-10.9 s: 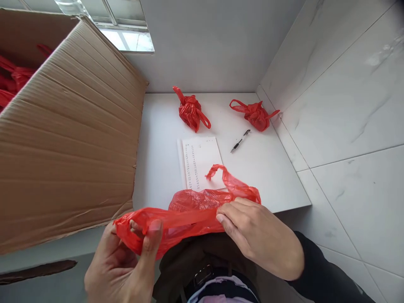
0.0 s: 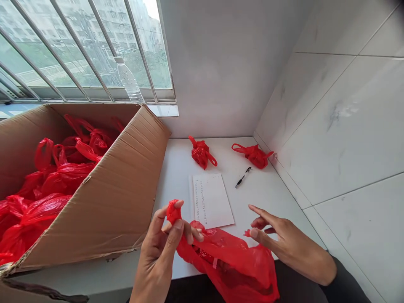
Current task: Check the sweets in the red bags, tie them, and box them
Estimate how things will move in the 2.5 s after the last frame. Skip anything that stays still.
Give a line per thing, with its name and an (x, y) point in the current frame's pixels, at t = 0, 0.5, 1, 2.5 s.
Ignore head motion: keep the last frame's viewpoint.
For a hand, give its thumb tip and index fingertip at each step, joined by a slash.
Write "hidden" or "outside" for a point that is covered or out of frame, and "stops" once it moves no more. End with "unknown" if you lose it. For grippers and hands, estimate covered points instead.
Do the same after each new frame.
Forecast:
red plastic bag of sweets: (230, 263) (224, 263) (224, 261) (210, 256)
left hand: (180, 220)/(181, 205) (170, 220)/(169, 220) (219, 246)/(218, 236) (197, 236)/(202, 227)
right hand: (252, 230)/(249, 207) (269, 267)/(266, 275) (225, 256)/(205, 232) (211, 247)/(201, 227)

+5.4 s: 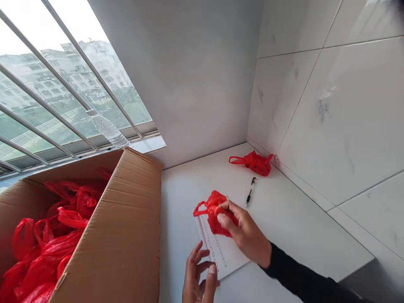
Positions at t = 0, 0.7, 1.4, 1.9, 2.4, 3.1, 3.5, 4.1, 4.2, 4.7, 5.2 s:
red plastic bag of sweets: (219, 213) (233, 276) (231, 285) outside outside outside outside outside outside outside outside
red and white sweet packet: hidden hidden hidden hidden (239, 284) (253, 291) (243, 298) outside outside outside outside
left hand: (217, 262)/(205, 243) (200, 290)/(198, 273) outside/(191, 292) outside/(196, 299) outside/(193, 302) outside outside outside/(218, 296) outside/(216, 297) outside/(216, 293) outside/(214, 293)
right hand: (218, 216)/(216, 221) (267, 254)/(259, 244) (265, 301)/(255, 300) (261, 295)/(241, 254) (254, 285)/(239, 269) (265, 301)/(252, 273) outside/(241, 261) (246, 293)/(246, 289) (247, 290)/(248, 288) (251, 281)/(255, 288) (249, 281)/(252, 289)

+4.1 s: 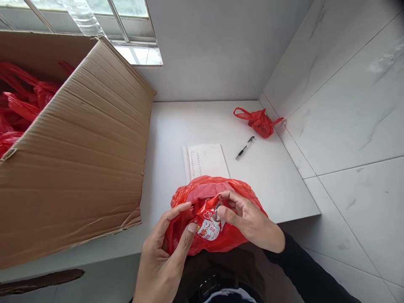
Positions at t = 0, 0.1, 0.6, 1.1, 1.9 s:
red plastic bag of sweets: (211, 215) (210, 216) (210, 218) (210, 218) (210, 226)
red and white sweet packet: (208, 221) (210, 222) (213, 221) (213, 221) (220, 215)
left hand: (193, 223)/(189, 207) (191, 222)/(186, 208) (191, 220)/(188, 205) (193, 218)/(186, 205) (184, 235)/(183, 231)
right hand: (218, 208)/(217, 206) (219, 206)/(218, 206) (224, 201)/(225, 207) (222, 201)/(222, 207) (231, 212)/(231, 213)

